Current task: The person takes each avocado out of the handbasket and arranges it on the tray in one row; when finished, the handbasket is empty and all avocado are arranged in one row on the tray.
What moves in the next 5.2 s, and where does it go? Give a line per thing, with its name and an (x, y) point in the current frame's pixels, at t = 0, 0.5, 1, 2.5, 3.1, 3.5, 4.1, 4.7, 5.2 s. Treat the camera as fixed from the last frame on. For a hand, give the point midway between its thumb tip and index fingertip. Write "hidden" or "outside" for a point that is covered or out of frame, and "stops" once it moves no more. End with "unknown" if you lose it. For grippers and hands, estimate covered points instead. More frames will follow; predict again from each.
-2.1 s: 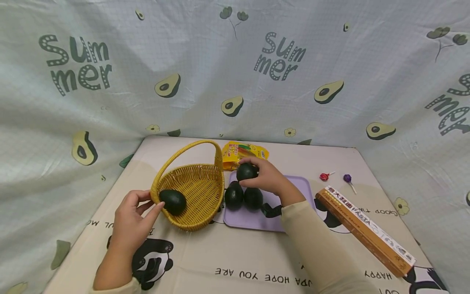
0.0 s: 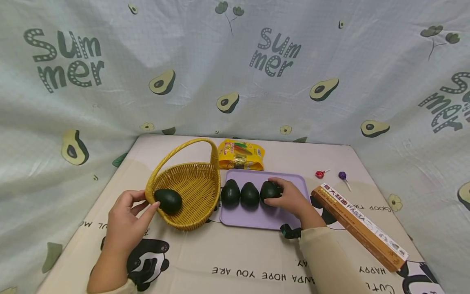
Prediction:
right hand: (263, 190) (262, 193) (262, 193) (262, 185) (253, 180) (242, 176) (224, 174) (209, 177) (198, 177)

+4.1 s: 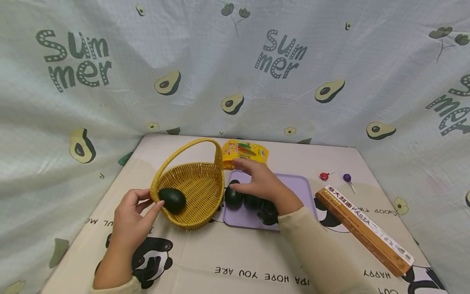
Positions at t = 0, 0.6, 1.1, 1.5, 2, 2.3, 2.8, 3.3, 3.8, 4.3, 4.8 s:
right hand: (227, 174) (213, 176) (202, 177) (194, 177) (184, 179) (178, 184) (173, 188) (170, 194) (168, 198) (167, 198) (167, 189)

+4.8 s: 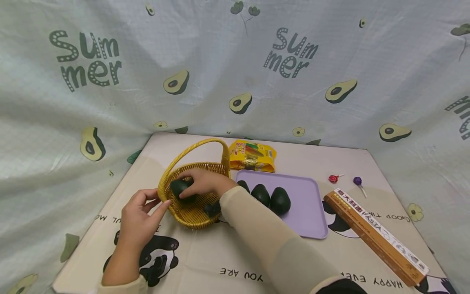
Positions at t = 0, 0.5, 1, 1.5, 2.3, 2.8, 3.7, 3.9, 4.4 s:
dark green avocado: (183, 191) (194, 183) (203, 180) (219, 178) (248, 178) (262, 176) (283, 180) (286, 181) (294, 184)
right hand: (174, 188) (182, 178) (191, 181) (207, 178) (236, 179) (251, 174) (275, 177) (279, 178) (287, 182)

